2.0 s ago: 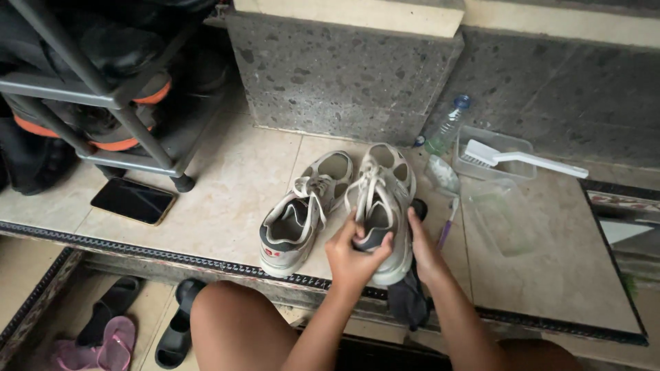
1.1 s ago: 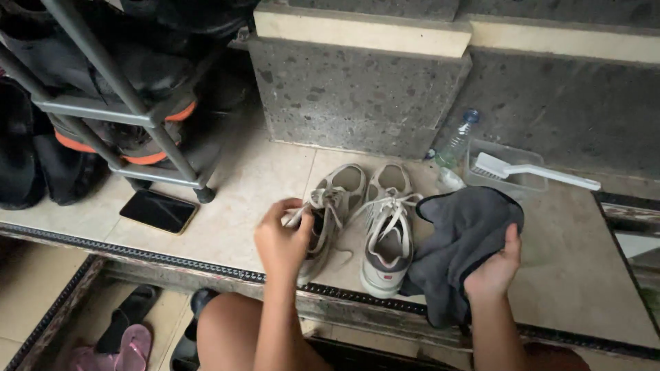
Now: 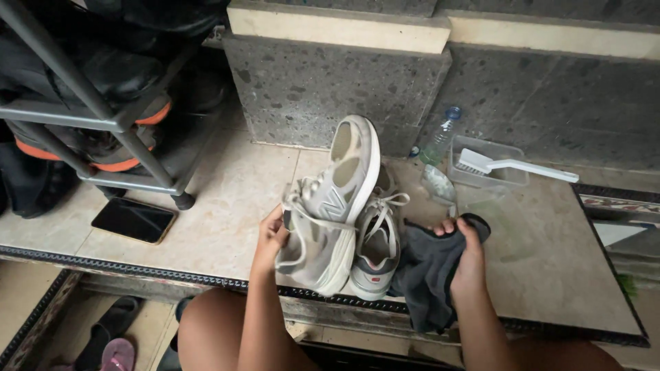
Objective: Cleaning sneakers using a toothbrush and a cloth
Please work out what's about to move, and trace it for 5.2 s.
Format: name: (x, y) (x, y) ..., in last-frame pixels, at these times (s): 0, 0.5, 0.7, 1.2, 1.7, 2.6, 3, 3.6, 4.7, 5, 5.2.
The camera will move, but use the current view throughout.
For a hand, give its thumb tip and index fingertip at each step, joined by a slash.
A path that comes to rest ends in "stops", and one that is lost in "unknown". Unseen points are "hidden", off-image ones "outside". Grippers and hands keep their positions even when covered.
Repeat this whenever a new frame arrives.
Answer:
grey and white sneaker: (330, 211) (350, 229) (346, 222) (348, 228) (350, 230) (332, 228) (307, 229) (326, 232) (323, 231) (330, 234) (333, 236)
yellow and dark grey cloth: (428, 268) (414, 272) (401, 253) (402, 256) (406, 260) (420, 275) (421, 272) (415, 274) (381, 237) (384, 251) (385, 251)
left hand: (295, 217)/(297, 195) (313, 227)/(316, 207) (318, 231)/(322, 212) (314, 242)/(322, 232) (316, 230)/(326, 220) (318, 229)/(321, 216) (298, 227)/(300, 212) (313, 221)/(309, 208) (296, 217)/(304, 207) (311, 222)/(307, 202) (319, 226)/(310, 206)
right hand: (459, 220)/(452, 229) (411, 232)/(414, 226) (401, 269)/(374, 244) (390, 247)/(379, 232) (397, 255)/(384, 248) (406, 224)/(400, 203) (415, 213)/(414, 195) (394, 224)/(393, 200) (366, 241)/(328, 238) (355, 212)/(320, 197) (356, 205)/(321, 186)

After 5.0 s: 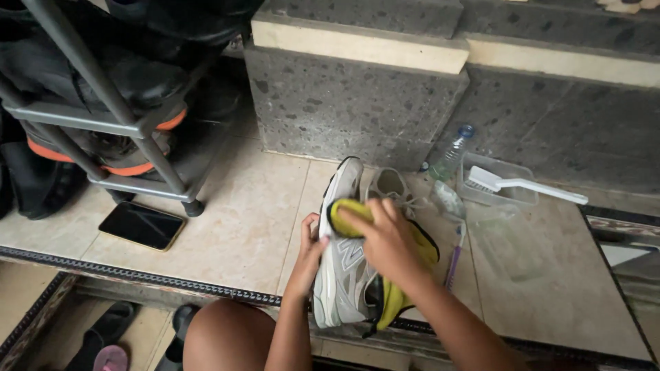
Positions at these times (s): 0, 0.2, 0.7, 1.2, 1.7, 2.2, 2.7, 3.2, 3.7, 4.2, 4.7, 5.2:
grey and white sneaker: (343, 249) (347, 252) (345, 253) (346, 267) (348, 264) (352, 260) (351, 260) (350, 262) (354, 258) stops
left hand: (328, 237)/(323, 216) (336, 241)/(326, 220) (338, 246)/(319, 218) (344, 259)/(324, 227) (342, 253)/(318, 237) (345, 250)/(320, 241) (343, 252)/(319, 244) (348, 253)/(323, 248) (349, 253)/(325, 252) stops
right hand: (372, 229)/(338, 212) (373, 222)/(340, 201) (375, 229)/(338, 209) (382, 222)/(357, 203) (383, 225)/(356, 207) (384, 221)/(359, 204) (388, 216)/(361, 193) (374, 228)/(356, 212) (399, 202)/(395, 212) (376, 222)/(369, 214) (370, 222)/(363, 215) (371, 216)/(365, 209)

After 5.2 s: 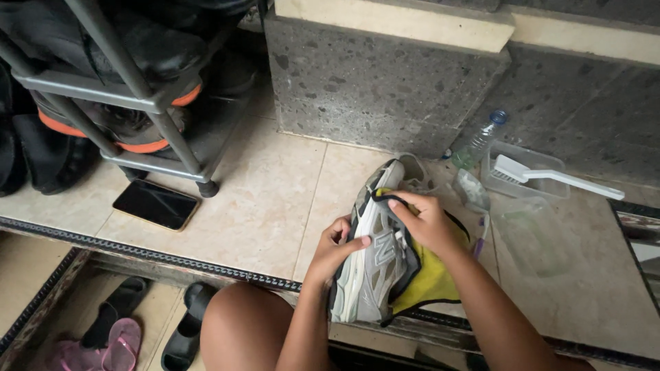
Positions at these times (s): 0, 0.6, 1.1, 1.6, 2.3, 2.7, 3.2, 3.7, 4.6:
grey and white sneaker: (373, 247) (374, 246) (366, 240) (333, 220) (317, 220) (318, 222) (315, 221) (340, 222) (336, 226)
yellow and dark grey cloth: (425, 268) (435, 267) (439, 250) (486, 250) (432, 257) (433, 259) (432, 259) (430, 250) (442, 257)
left hand: (367, 239)/(343, 238) (369, 238)/(346, 238) (357, 232)/(336, 234) (305, 215)/(320, 212) (299, 215)/(325, 207) (289, 224)/(317, 217) (296, 209)/(328, 202) (312, 215)/(339, 203) (334, 228)/(364, 225)
right hand: (390, 202)/(384, 195) (394, 199)/(387, 193) (469, 180)/(464, 185) (523, 194)/(542, 189) (418, 215)/(411, 187) (419, 215)/(414, 189) (417, 214)/(413, 188) (383, 259)/(354, 252) (385, 277)/(364, 272)

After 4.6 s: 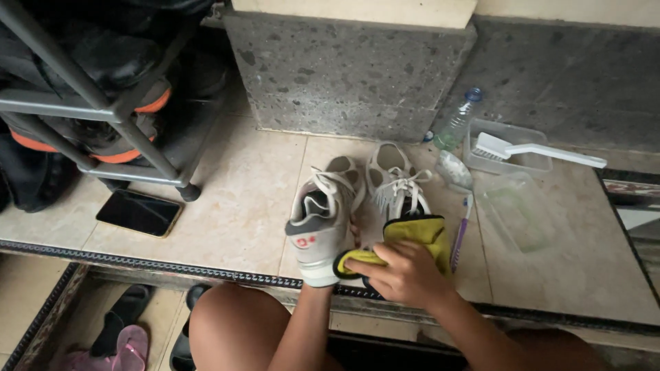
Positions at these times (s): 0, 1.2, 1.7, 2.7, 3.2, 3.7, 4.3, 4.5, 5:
grey and white sneaker: (324, 218) (328, 231) (325, 231) (343, 211) (338, 215) stops
yellow and dark grey cloth: (415, 242) (417, 242) (442, 252) (410, 259) stops
purple and white toothbrush: (461, 232) (461, 232) (461, 232) (461, 232) (461, 232) (458, 223) (459, 221) (444, 220) (450, 203)
left hand: (322, 221)/(352, 215) (325, 228)/(351, 222) (315, 220)/(344, 217) (319, 213)/(315, 200) (308, 219)/(307, 196) (303, 217)/(307, 197) (312, 223)/(303, 199) (326, 237)/(297, 196) (317, 244)/(306, 206)
right hand: (368, 266)/(346, 262) (377, 257)/(356, 252) (476, 198)/(505, 175) (436, 226)/(432, 224) (468, 232)/(472, 222) (461, 235)/(464, 229) (454, 228)/(461, 221) (444, 227)/(448, 220) (461, 200)/(463, 192)

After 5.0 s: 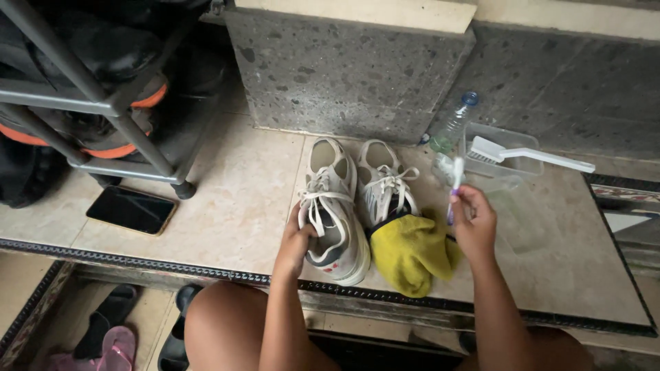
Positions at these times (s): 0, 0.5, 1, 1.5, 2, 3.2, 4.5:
grey and white sneaker: (332, 212) (321, 215) (317, 215) (334, 212) (333, 211) (333, 205) (335, 211)
purple and white toothbrush: (455, 191) (415, 181) (379, 183) (371, 184) (374, 189) (387, 186) (449, 216)
left hand: (314, 238)/(303, 201) (306, 231)/(293, 215) (299, 242)/(290, 215) (320, 227)/(306, 204) (329, 227)/(324, 185) (358, 242)/(341, 228) (371, 237)/(369, 227)
right hand: (455, 197)/(457, 189) (432, 194)/(428, 178) (404, 201)/(396, 183) (402, 201)/(390, 183) (397, 204)/(383, 190) (403, 199)/(391, 183) (446, 225)/(451, 212)

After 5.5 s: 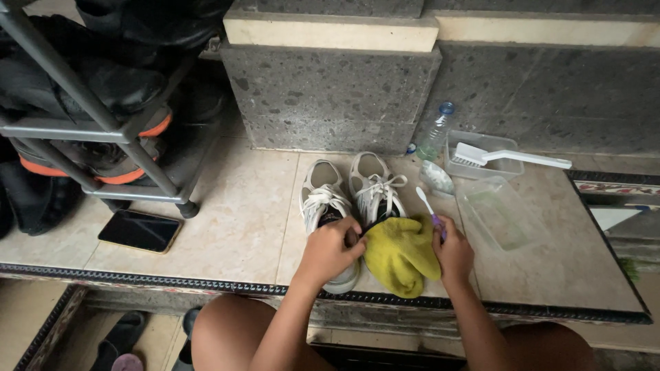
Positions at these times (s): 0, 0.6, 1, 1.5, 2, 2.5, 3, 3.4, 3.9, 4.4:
grey and white sneaker: (327, 216) (327, 216) (327, 216) (327, 216) (314, 210) (309, 221) stops
grey and white sneaker: (376, 198) (376, 198) (376, 198) (377, 214) (369, 218) (370, 216) (371, 220) stops
yellow and dark grey cloth: (401, 253) (398, 256) (427, 241) (471, 229) (442, 256) (430, 263) stops
purple and white toothbrush: (434, 218) (414, 224) (482, 200) (546, 195) (457, 204) (418, 209) (427, 209) stops
left hand: (366, 246)/(359, 235) (354, 258)/(357, 231) (352, 241)/(351, 225) (390, 267)/(375, 242) (344, 266)/(343, 251) (373, 262)/(365, 239) (379, 257)/(364, 256) (382, 254)/(360, 252) (378, 235)/(360, 237) (374, 239)/(358, 236)
right hand: (437, 229)/(439, 218) (401, 257)/(411, 218) (464, 225)/(464, 210) (507, 213)/(510, 203) (434, 218)/(453, 237) (397, 223)/(406, 226) (408, 223)/(412, 226) (413, 223)/(418, 225) (429, 215)/(426, 229) (435, 216)/(427, 228)

